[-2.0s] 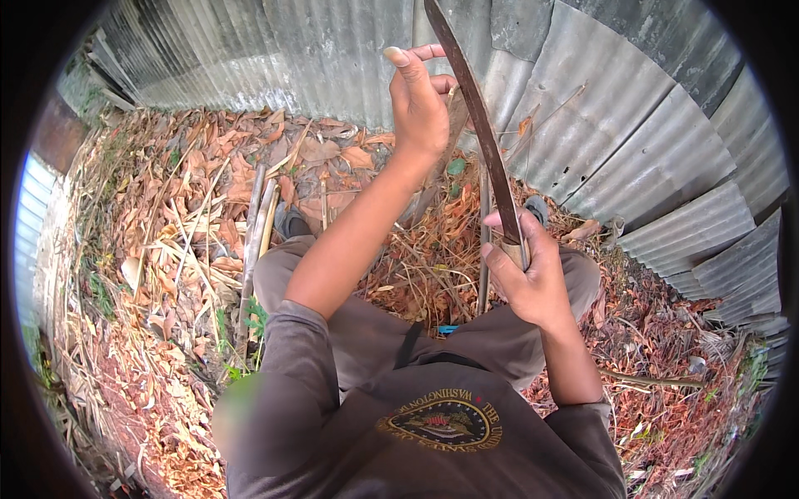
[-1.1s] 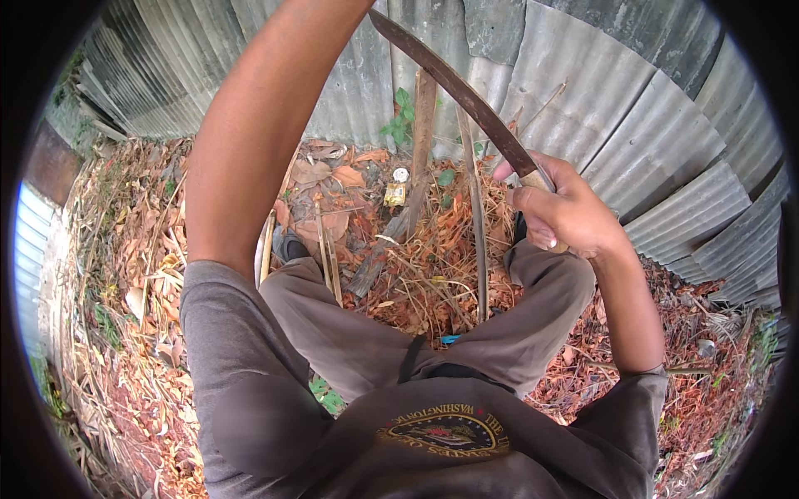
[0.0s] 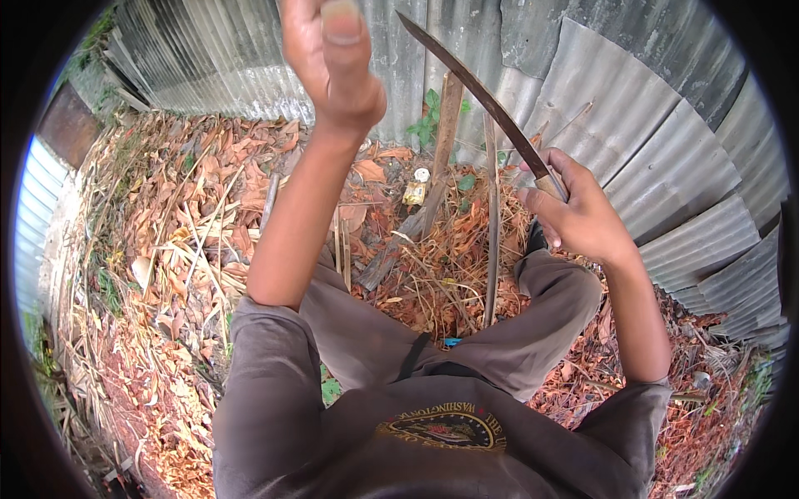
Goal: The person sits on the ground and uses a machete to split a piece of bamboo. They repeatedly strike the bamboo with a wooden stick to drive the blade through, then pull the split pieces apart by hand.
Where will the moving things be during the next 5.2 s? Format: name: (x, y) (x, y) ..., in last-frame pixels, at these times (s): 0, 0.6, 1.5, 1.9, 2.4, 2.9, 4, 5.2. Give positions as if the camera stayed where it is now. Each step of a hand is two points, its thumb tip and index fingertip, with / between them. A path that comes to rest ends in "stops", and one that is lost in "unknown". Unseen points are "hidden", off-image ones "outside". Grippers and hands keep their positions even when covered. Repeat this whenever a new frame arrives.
machete with wooden handle: (492, 107) (576, 102) (500, 65) (480, 75) (501, 56) (506, 44) (455, 85) (421, 145)
long brown bamboo slat: (444, 140) (428, 130) (429, 119) (429, 131) (427, 123) (423, 123) (418, 131) (399, 143)
left hand: (401, 36)/outside (443, 143)/(436, 145) (432, 156)/(426, 154) (431, 166)/(428, 167) (428, 164)/(424, 166) (425, 166)/(421, 170) (424, 167)/(421, 171) (413, 167)/(409, 168)
right hand: (524, 195)/(522, 174) (547, 156)/(538, 118) (527, 182)/(514, 136) (526, 164)/(534, 146) (527, 144)/(531, 133) (497, 137)/(517, 115) (491, 153)/(487, 145) (455, 216)/(458, 192)

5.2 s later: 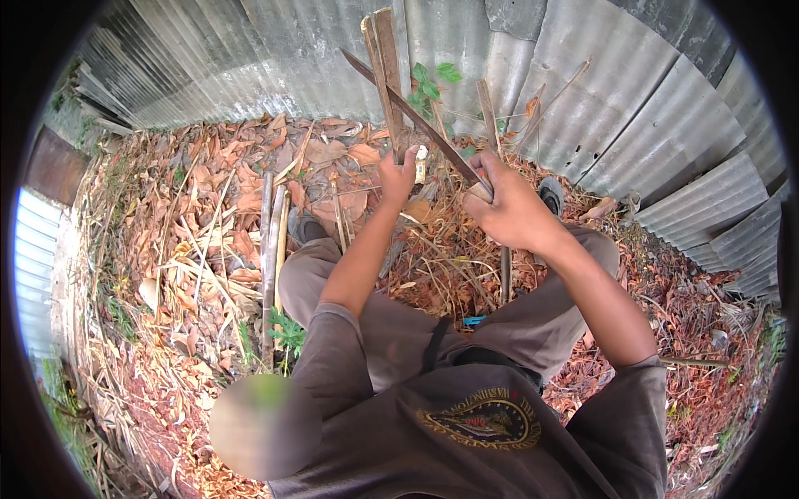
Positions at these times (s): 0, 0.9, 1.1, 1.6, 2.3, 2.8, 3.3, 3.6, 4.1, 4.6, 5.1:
machete with wooden handle: (422, 125) (438, 151) (445, 148) (429, 137) (422, 139) (453, 131) (445, 172) (435, 143) (397, 147) (367, 150) (352, 146)
long brown bamboo slat: (397, 125) (411, 126) (413, 127) (398, 119) (388, 136) (418, 131) (424, 149) (407, 116) (378, 115) (354, 126) (329, 133)
left hand: (414, 148)/(411, 149) (420, 165)/(400, 144) (312, 85)/(293, 49) (393, 19)/(377, 24) (381, 47)/(371, 49) (284, 109)/(290, 110) (270, 152)/(297, 152) (383, 119)/(346, 90) (384, 52)/(377, 54) (348, 49)/(343, 50) (305, 54)/(299, 58)
right hand: (468, 198)/(468, 172) (479, 227)/(481, 216) (492, 211)/(498, 195) (488, 195)/(490, 177) (474, 184)/(477, 165) (475, 194)/(481, 191) (482, 227)/(484, 208) (476, 196)/(479, 173) (412, 204)/(410, 193) (376, 208)/(375, 201) (373, 206)/(373, 195)

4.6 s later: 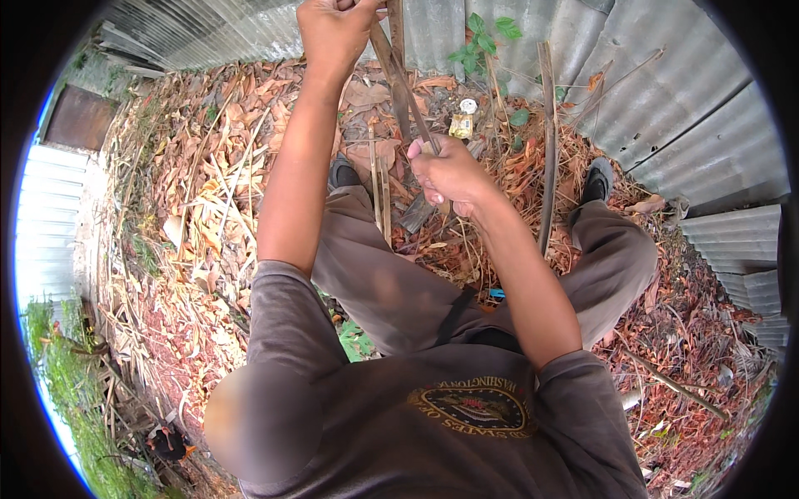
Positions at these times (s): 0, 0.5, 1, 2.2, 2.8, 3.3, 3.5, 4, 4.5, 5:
machete with wooden handle: (408, 97) (392, 91) (381, 109) (397, 153) (435, 191) (457, 208) (447, 212) (448, 209) (446, 208) (457, 221)
long brown bamboo slat: (395, 69) (365, 74) (348, 70) (321, 80) (342, 85) (396, 97) (393, 106) (396, 97) (378, 108) (405, 99)
left hand: outside outside outside/(319, 2) (250, 45)/(272, 24) outside outside outside outside (266, 12)/(275, 8) outside
right hand: (413, 163)/(413, 155) (410, 160)/(411, 146) (395, 166)/(404, 147) (400, 183)/(407, 174) (442, 219)/(450, 199) (460, 236)/(464, 231) (453, 237)/(453, 235) (452, 237)/(457, 226) (449, 238)/(459, 233) (458, 244)/(460, 246)

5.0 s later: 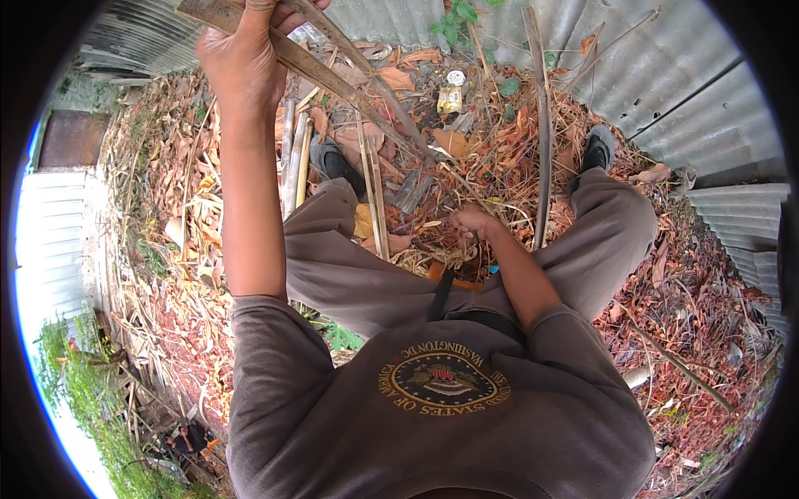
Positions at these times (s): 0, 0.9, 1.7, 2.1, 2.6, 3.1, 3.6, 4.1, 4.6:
machete with wooden handle: (452, 197) (461, 194) (464, 183) (444, 174) (429, 109) (463, 173) (459, 183) (438, 204) (461, 191)
long brown bamboo slat: (356, 85) (337, 100) (344, 78) (356, 80) (402, 25) (387, 67) (360, 50) (398, 64) (367, 64)
left hand: outside (243, 17)/(198, 6) (248, 70)/(189, 70) (268, 105)/(244, 107) (286, 127)/(286, 128) (343, 101)/(302, 84) (384, 63)/(380, 56) (416, 65)/(411, 57) (379, 92)/(340, 33)
right hand: (455, 220)/(456, 222) (459, 222)/(470, 204) (464, 215)/(470, 206) (443, 203)/(453, 187) (439, 159)/(447, 142) (467, 207)/(474, 194) (457, 213)/(466, 208) (443, 221)/(449, 217) (454, 219)/(468, 216)

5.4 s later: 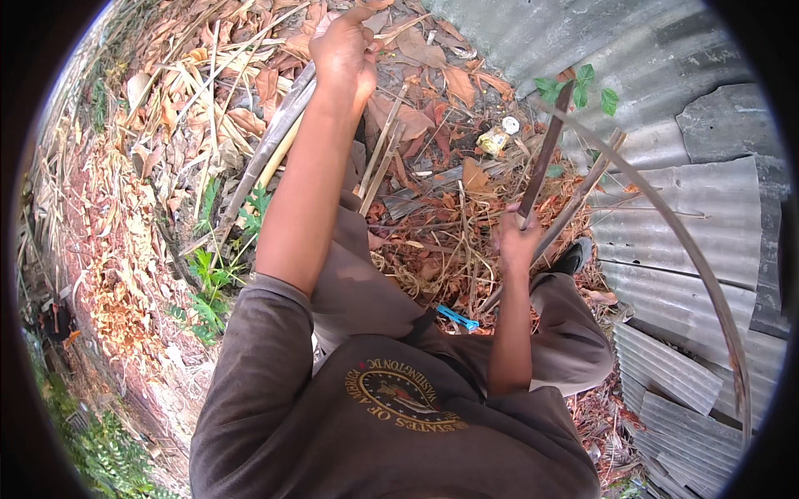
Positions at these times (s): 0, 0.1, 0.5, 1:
machete with wooden handle: (544, 156) (470, 210) (469, 201) (460, 209)
long brown bamboo slat: (649, 193) (605, 187) (555, 93) (513, 88)
left hand: (368, 10)/(364, 16) outside/(362, 12) (433, 5)/(434, 20) (534, 97)/(497, 33)
right hand: (499, 220)/(503, 216) (466, 238)/(467, 238) (462, 231)/(467, 232) (446, 233)/(458, 231)

